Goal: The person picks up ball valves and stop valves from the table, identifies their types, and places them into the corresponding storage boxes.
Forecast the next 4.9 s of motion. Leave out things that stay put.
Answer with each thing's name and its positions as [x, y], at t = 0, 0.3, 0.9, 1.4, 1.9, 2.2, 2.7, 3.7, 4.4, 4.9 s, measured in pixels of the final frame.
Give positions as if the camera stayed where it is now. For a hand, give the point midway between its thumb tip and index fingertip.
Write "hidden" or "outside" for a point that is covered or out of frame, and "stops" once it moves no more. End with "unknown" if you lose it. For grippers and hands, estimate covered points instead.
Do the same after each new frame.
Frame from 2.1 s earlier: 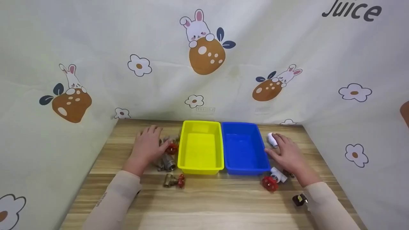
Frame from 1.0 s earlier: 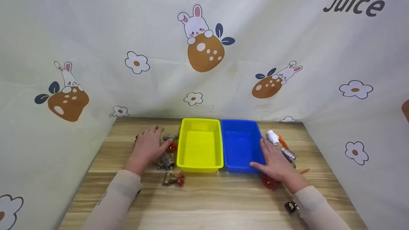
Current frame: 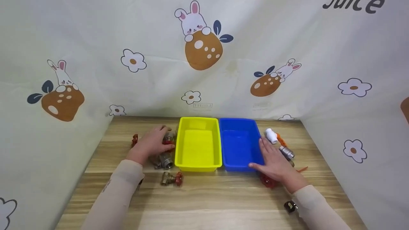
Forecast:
steel stop valve with red handwheel: [169, 139] [169, 139] [169, 139] [171, 139] [172, 139] [171, 139] [170, 137] [167, 133] [169, 130] [176, 129]
left hand: [171, 139] [171, 140] [173, 139] [173, 141] [173, 142] [174, 141] [173, 139] [168, 135] [171, 132] [178, 132]

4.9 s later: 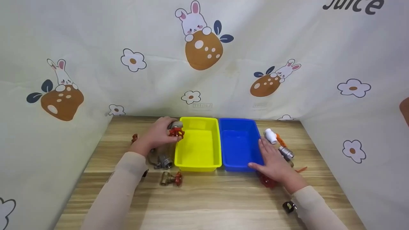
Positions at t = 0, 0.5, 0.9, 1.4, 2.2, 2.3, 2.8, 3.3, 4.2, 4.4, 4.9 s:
steel stop valve with red handwheel: [176, 129] [183, 128] [189, 127] [196, 127] [204, 126] [204, 126] [206, 125] [206, 125] [209, 124] [209, 124] [208, 128]
left hand: [178, 132] [184, 132] [191, 131] [197, 129] [203, 128] [204, 127] [206, 127] [206, 125] [209, 126] [209, 127] [207, 132]

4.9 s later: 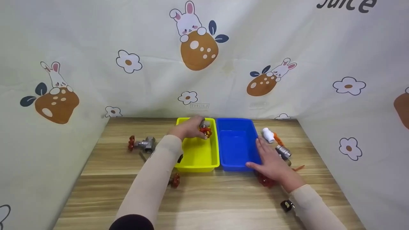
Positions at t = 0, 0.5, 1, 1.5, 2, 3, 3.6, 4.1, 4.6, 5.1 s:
left hand: [204, 132] [205, 136] [205, 138] [204, 140] [204, 141] [204, 140] [205, 134] [206, 128] [196, 124] [176, 120]

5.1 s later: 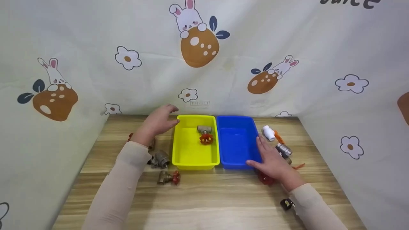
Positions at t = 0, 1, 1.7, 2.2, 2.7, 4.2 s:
shiny stop valve with dark red handwheel: [131, 137] [131, 137] [131, 137] [150, 139] [151, 138] [152, 134]
left hand: [176, 117] [139, 125] [141, 138] [141, 141] [141, 140] [145, 140]

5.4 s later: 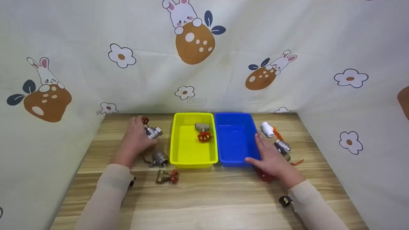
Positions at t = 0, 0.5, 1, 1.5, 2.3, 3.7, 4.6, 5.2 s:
shiny stop valve with dark red handwheel: [150, 129] [156, 126] [163, 126] [168, 125] [178, 124] [188, 120] [190, 120] [191, 121]
left hand: [148, 131] [154, 128] [161, 127] [166, 128] [177, 128] [185, 123] stops

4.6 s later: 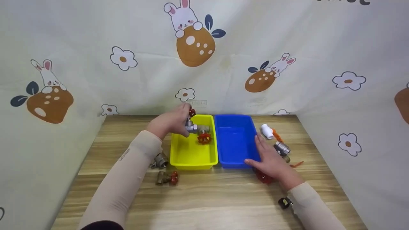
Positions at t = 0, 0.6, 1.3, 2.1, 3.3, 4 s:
shiny stop valve with dark red handwheel: [190, 121] [191, 123] [193, 126] [192, 129] [191, 134] [190, 135]
left hand: [188, 124] [189, 125] [189, 128] [189, 131] [187, 135] [185, 133]

